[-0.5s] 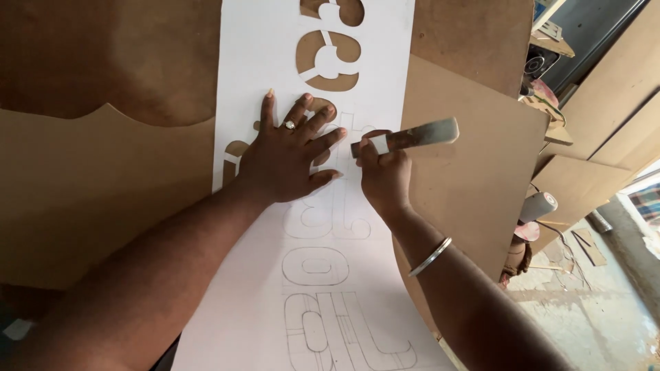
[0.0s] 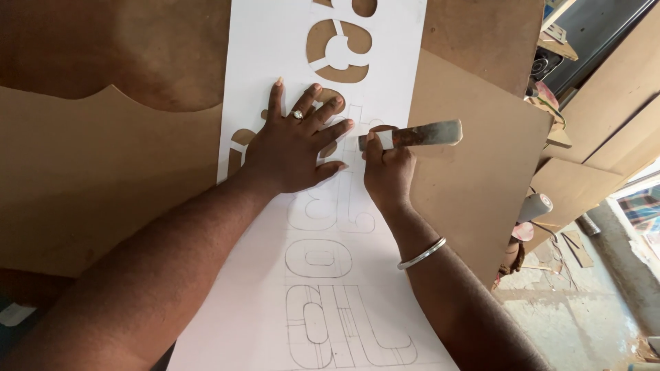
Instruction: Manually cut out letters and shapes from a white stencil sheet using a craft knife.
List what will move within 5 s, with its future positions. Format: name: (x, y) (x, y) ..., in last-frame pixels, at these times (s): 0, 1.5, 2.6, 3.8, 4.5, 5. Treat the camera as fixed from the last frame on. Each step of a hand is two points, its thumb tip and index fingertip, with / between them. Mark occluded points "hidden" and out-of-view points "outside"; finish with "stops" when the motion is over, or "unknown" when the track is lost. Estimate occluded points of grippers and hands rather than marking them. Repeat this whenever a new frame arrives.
flat metal craft knife: (411, 136) (405, 118) (442, 98) (419, 135) (420, 143) (420, 144)
left hand: (344, 168)/(348, 121) (342, 167)/(348, 121) (341, 167)/(347, 122) (350, 165)/(361, 124) stops
right hand: (373, 135)/(370, 136) (367, 136)/(367, 143) (397, 102)/(392, 108) (382, 132)/(385, 127) (398, 129)/(376, 127) (401, 131)/(375, 128)

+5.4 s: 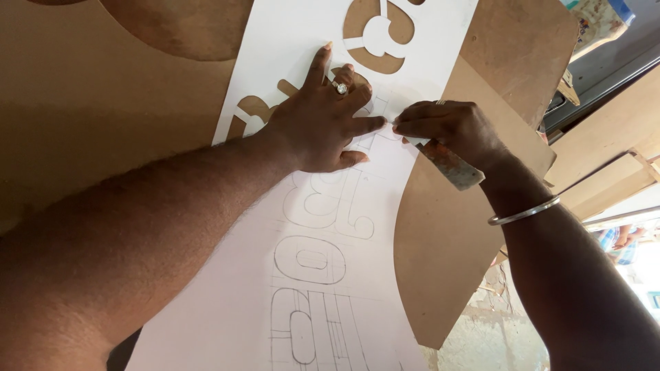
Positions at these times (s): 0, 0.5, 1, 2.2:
flat metal craft knife: (441, 159) (440, 158) (439, 153) (441, 113)
right hand: (421, 139)/(397, 130) (418, 140)/(396, 129) (415, 133)/(395, 128) (409, 119)/(403, 114)

